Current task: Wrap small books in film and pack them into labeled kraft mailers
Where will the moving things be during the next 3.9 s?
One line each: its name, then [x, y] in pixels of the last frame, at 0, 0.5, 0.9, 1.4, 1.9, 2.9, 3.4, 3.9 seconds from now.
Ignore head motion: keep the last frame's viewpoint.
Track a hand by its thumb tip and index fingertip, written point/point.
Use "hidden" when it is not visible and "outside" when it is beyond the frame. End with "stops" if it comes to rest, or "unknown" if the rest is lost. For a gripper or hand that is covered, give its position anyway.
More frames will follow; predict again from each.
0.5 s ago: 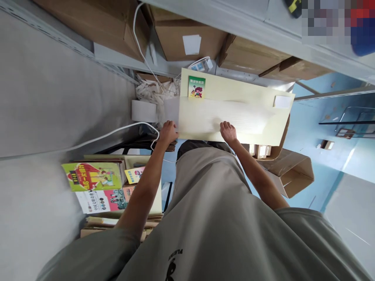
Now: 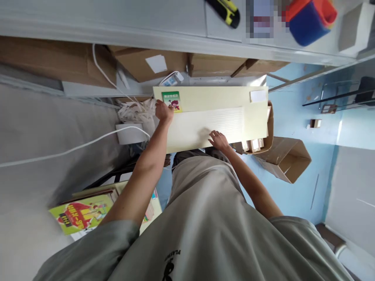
small green and yellow book: [172, 101] [197, 89] [229, 120] [228, 121] [225, 121] [227, 120] stops
translucent white wrapping film: [202, 127] [207, 124] [213, 123] [212, 123] [208, 125] [201, 123] stops
left hand: [174, 105]/[167, 103] [196, 96]/[192, 100] [226, 123]/[223, 126] [224, 122]/[221, 124] [221, 120]/[217, 121] [227, 123]/[220, 119] [233, 122]/[227, 123] [236, 122]/[228, 123]
right hand: [210, 139]/[209, 135] [228, 130]/[226, 128] [240, 125]/[238, 125] [237, 122]/[236, 124] [229, 122]/[229, 124] [228, 107]/[229, 108] [227, 107]/[229, 111] [228, 111]/[229, 109]

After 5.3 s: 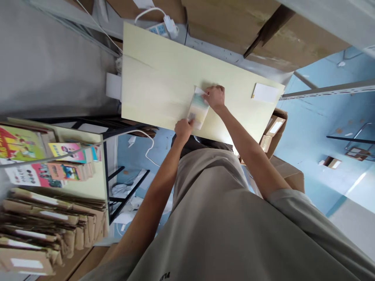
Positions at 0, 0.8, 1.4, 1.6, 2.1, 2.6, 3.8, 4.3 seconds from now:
translucent white wrapping film: [161, 94] [162, 98] [152, 97] stops
black and yellow utility knife: hidden outside outside outside outside [210, 113] [197, 99] [195, 102]
left hand: [192, 119]/[189, 122] [189, 107]/[194, 95] unknown
right hand: [201, 93]/[203, 94] [209, 102]/[208, 96] outside unknown

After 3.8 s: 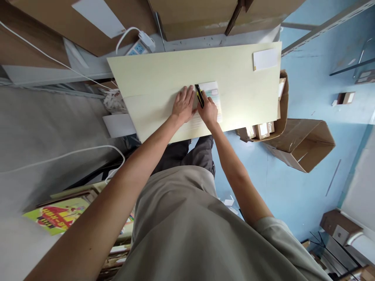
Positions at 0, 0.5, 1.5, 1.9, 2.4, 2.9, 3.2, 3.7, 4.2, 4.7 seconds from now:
black and yellow utility knife: [200, 96] [200, 100] [203, 114] [203, 119] [205, 126] [207, 131] [207, 134] [207, 136] [208, 139] [212, 93]
right hand: [200, 101]/[201, 91] [201, 106]/[202, 94] [204, 121]/[204, 107] [204, 126]/[206, 114] [206, 132]/[208, 120] [206, 137]/[208, 124] [207, 140]/[209, 128] [208, 143]/[209, 131] [209, 145]/[210, 134] [213, 104]/[215, 81]

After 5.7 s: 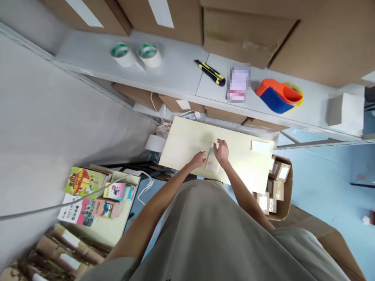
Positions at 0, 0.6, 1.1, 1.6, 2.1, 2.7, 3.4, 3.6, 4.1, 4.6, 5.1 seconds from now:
small green and yellow book: [213, 158] [224, 157] [236, 159] [240, 150] [226, 144] [206, 143] [188, 146] [188, 146] [183, 146] [182, 146] [178, 151]
left hand: [205, 159]/[207, 155] [216, 161]/[218, 157] [218, 157]/[214, 147] [233, 149]/[226, 150] [216, 143]/[213, 146] [195, 143]/[190, 130] [179, 145]/[179, 135] [187, 148]/[185, 139] [178, 150]/[179, 141] [177, 148]/[177, 143] [171, 145]/[165, 147]
right hand: [215, 144]/[216, 140] [227, 158]/[229, 158] [239, 158]/[242, 159] [248, 150]/[249, 150] [237, 145]/[233, 142] [218, 140]/[217, 146] [198, 143]/[203, 150] [191, 145]/[195, 149] [191, 149]/[199, 144] [188, 149]/[196, 149] [183, 147]/[189, 146]

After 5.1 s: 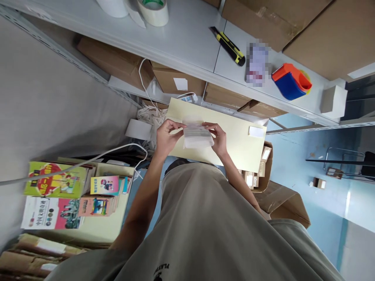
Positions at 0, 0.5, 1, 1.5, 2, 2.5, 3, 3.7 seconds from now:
small green and yellow book: [197, 134] [186, 131] [175, 129] [178, 116] stops
left hand: [188, 128]/[179, 130] [176, 132]/[178, 127] [161, 121]/[167, 130] [171, 121]/[171, 114] [165, 128]/[166, 121] [134, 190]/[143, 196] outside/[84, 276] outside
right hand: [203, 130]/[205, 130] [196, 123]/[193, 128] [184, 120]/[184, 129] [181, 122]/[181, 120] [182, 133]/[182, 130] [145, 182]/[146, 177] [86, 279]/[98, 256] outside

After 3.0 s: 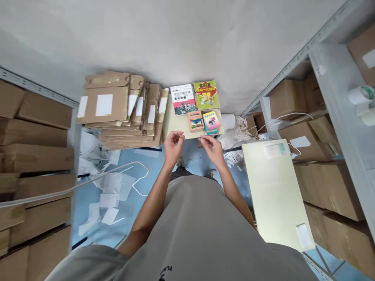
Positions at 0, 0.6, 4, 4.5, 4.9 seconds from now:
kraft mailer with white labels: [104, 101] [100, 102] [288, 185] [295, 189] [296, 189]
left hand: [183, 134]/[181, 134] [108, 116]/[107, 123] [285, 174]/[278, 168] [283, 171]/[279, 168] [283, 176]/[280, 172]
right hand: [200, 139]/[198, 138] [124, 120]/[135, 123] unknown

